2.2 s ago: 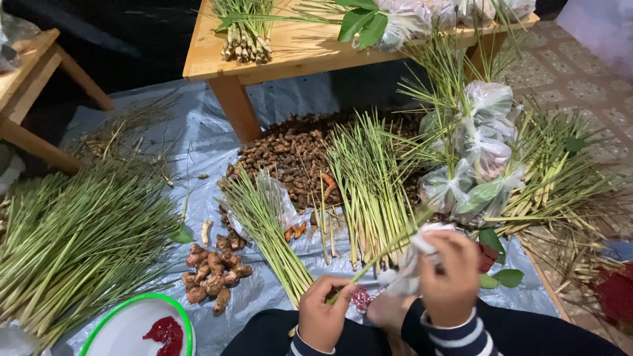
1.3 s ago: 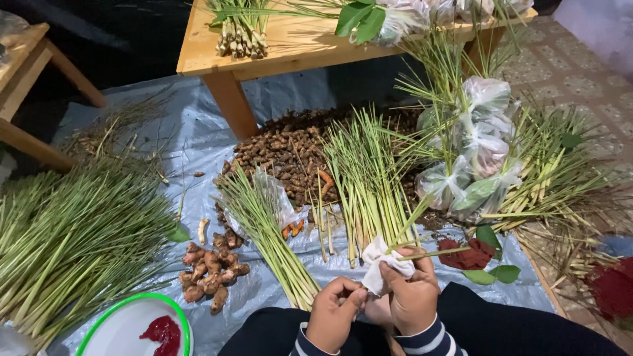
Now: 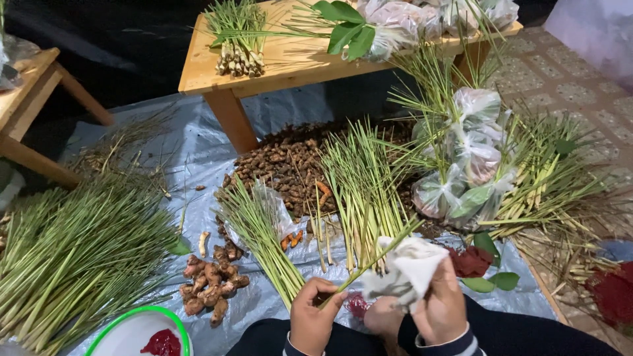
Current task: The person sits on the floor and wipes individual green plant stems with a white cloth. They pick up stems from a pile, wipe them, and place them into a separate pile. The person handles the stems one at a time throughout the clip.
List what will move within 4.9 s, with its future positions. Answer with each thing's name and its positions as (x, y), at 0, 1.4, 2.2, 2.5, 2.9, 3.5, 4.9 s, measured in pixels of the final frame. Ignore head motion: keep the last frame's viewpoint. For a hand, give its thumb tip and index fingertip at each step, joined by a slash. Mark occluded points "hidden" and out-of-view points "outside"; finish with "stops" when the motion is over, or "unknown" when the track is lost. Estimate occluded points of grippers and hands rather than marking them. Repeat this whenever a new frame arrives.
white cloth: (408, 269) (396, 270) (433, 264) (456, 261) (390, 276) (402, 269) (399, 213)
green lemongrass stem: (368, 265) (361, 268) (356, 272) (357, 262) (378, 278) (361, 275) (367, 239)
left hand: (344, 291)/(336, 294) (338, 288)/(333, 293) (337, 289)/(332, 292) (346, 292)/(337, 295) (355, 300)/(347, 297) (344, 288)/(344, 285) (341, 274)/(338, 273)
right hand: (439, 262)/(423, 243) (394, 262)/(412, 246) (460, 248)/(469, 240) (490, 244)/(457, 227) (404, 269)/(415, 263) (416, 274)/(419, 263) (408, 200)/(421, 184)

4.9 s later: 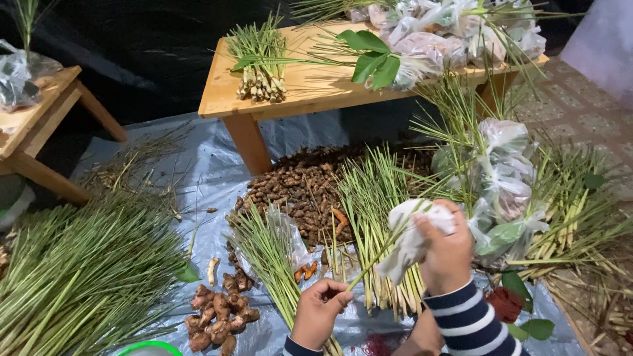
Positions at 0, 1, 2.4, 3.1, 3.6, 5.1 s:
white cloth: (410, 232) (375, 262) (358, 304) (339, 341) (326, 325) (349, 274)
green lemongrass stem: (378, 257) (393, 240) (258, 264) (269, 264) (278, 230) (289, 236)
left hand: (350, 292)/(347, 291) (371, 304)/(365, 302) (278, 274)/(287, 266) (282, 277)/(294, 278) (296, 273)/(309, 273) (327, 281)/(332, 277)
right hand: (419, 219)/(433, 205) (390, 245)/(382, 246) (364, 271)/(362, 272) (334, 305)/(332, 325) (317, 316)/(313, 320) (365, 273)/(359, 266)

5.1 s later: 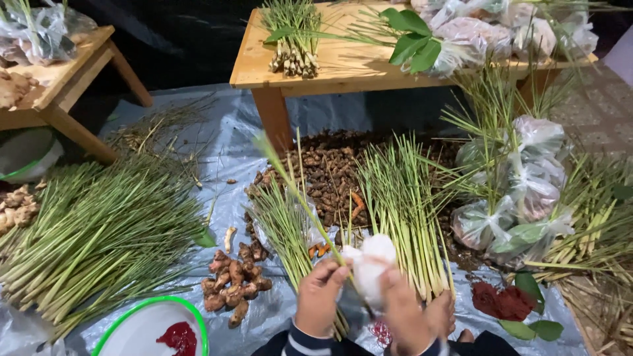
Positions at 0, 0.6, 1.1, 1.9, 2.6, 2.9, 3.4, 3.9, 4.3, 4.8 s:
white cloth: (370, 265) (365, 263) (368, 271) (382, 271) (375, 277) (387, 268) (380, 273) (421, 259) (476, 247) (375, 276)
green lemongrass stem: (312, 220) (389, 191) (377, 189) (413, 197) (413, 200) (421, 192) (408, 203) (437, 226) (427, 239) (364, 300)
left hand: (346, 269)/(351, 265) (375, 303)/(363, 300) (378, 297)/(375, 297) (380, 297)/(379, 305) (372, 294)/(380, 302) (381, 292)/(385, 305) (379, 300)/(385, 290) (392, 312)/(400, 316) (381, 304)/(386, 308) (351, 294)/(358, 293)
right hand: (388, 266)/(380, 258) (380, 249)/(371, 247) (368, 272)/(361, 248) (383, 261)/(375, 262) (381, 280)/(366, 266) (391, 258)/(376, 256) (383, 271)/(365, 260) (430, 241)/(415, 254) (527, 247)/(495, 227) (382, 269)/(374, 260)

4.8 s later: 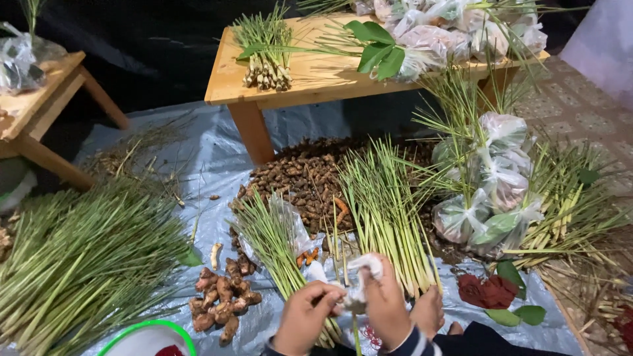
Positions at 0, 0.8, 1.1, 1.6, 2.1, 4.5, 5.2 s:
white cloth: (359, 277) (439, 264) (461, 266) (474, 248) (317, 284) (430, 344) (484, 343)
green lemongrass stem: (350, 302) (355, 348) (357, 343) (304, 233) (269, 240) hidden hidden
left hand: (337, 297)/(344, 295) outside/(351, 326) outside (308, 255)/(310, 247) (295, 263)/(299, 257) (264, 258)/(263, 257) (343, 271)/(338, 273)
right hand: (365, 270)/(357, 261) (461, 248)/(446, 241) (489, 248)/(477, 241) (495, 241)/(482, 236) (314, 288)/(309, 282) outside/(419, 351) (527, 344)/(485, 326)

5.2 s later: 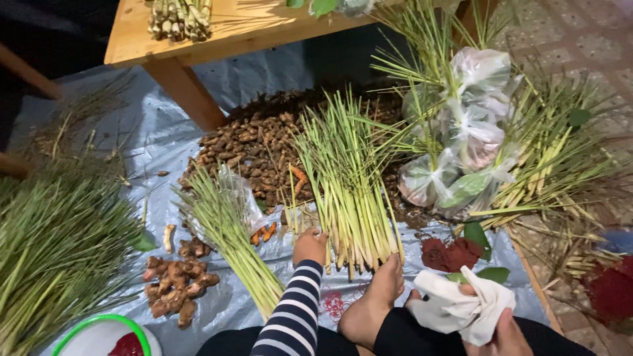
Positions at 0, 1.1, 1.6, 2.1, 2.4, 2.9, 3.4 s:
white cloth: (463, 305) (381, 298) (325, 307) (369, 270) (316, 300) (357, 270) (313, 307)
green lemongrass stem: (297, 213) (258, 230) (236, 229) (217, 245) (231, 235) (218, 251) (244, 234)
left hand: (323, 232)/(319, 234) (306, 266)/(302, 259) (302, 274)/(305, 262) (296, 270)/(294, 264) (307, 273)/(304, 271) (289, 267)/(288, 266) (304, 274)/(299, 273)
right hand: (508, 307)/(466, 286) (420, 291)/(387, 262) (325, 295)/(316, 301) (369, 274)/(358, 241) (315, 298)/(317, 276) (386, 248)/(367, 248) (305, 303)/(302, 277)

